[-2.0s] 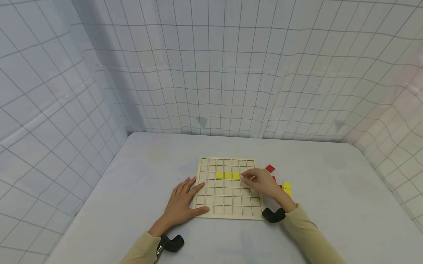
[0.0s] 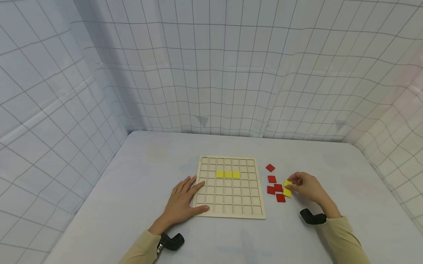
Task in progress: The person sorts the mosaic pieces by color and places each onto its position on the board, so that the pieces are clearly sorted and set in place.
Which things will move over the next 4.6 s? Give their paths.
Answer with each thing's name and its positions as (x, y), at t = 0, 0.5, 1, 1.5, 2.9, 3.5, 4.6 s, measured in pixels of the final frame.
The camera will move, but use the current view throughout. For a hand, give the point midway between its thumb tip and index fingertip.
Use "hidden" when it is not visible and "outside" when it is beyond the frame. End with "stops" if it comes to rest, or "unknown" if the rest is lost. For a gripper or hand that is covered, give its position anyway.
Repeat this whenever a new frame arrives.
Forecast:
yellow square tile: (288, 184) (288, 183) (286, 182) (285, 181) (251, 175) (245, 175) (245, 175)
right hand: (280, 185) (280, 183) (280, 182) (279, 181) (244, 174) (240, 175) (238, 173)

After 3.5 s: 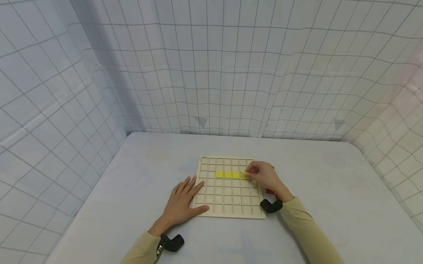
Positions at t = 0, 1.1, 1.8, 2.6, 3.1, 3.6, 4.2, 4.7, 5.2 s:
yellow square tile: (287, 192) (287, 192) (287, 192) (287, 192) (287, 192) (286, 191) (288, 190) (288, 185) (285, 179)
right hand: (239, 175) (237, 173) (238, 174) (246, 175) (267, 179) (275, 193) (277, 192) (278, 187) (277, 181)

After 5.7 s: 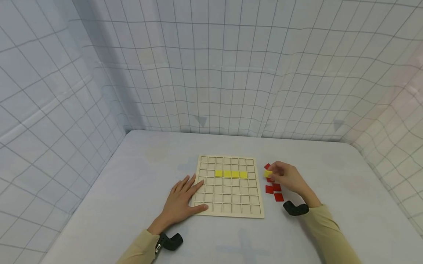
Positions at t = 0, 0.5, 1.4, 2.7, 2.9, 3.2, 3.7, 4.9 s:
yellow square tile: (268, 174) (255, 175) stops
right hand: (262, 174) (250, 174) (247, 174) (246, 174) (246, 174) (246, 174) (248, 175) (262, 169)

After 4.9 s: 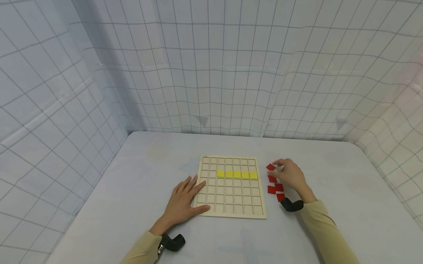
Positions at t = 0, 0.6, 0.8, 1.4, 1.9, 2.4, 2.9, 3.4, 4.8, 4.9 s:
red square tile: (270, 167) (271, 167) (271, 167) (269, 168) (270, 169) (270, 170) (267, 168) (255, 172) (222, 181) (221, 181)
right hand: (264, 169) (264, 169) (265, 169) (264, 170) (264, 170) (265, 170) (262, 169) (249, 173) (217, 180) (216, 180)

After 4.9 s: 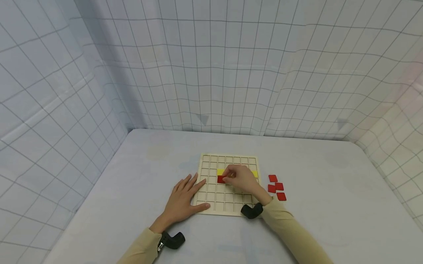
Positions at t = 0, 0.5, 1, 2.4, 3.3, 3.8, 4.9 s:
right hand: (216, 178) (216, 179) (217, 178) (218, 179) (254, 174) (264, 176) (264, 179)

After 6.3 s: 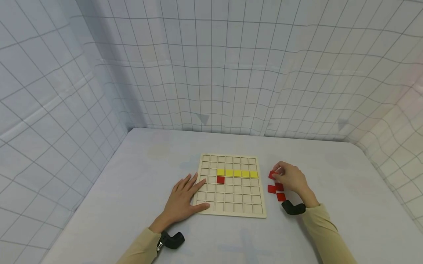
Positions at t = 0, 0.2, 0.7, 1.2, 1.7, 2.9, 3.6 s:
red square tile: (272, 175) (272, 175) (269, 173) (260, 171) (249, 170) (230, 178) (229, 180)
right hand: (266, 174) (266, 173) (263, 172) (255, 171) (243, 171) (224, 178) (223, 179)

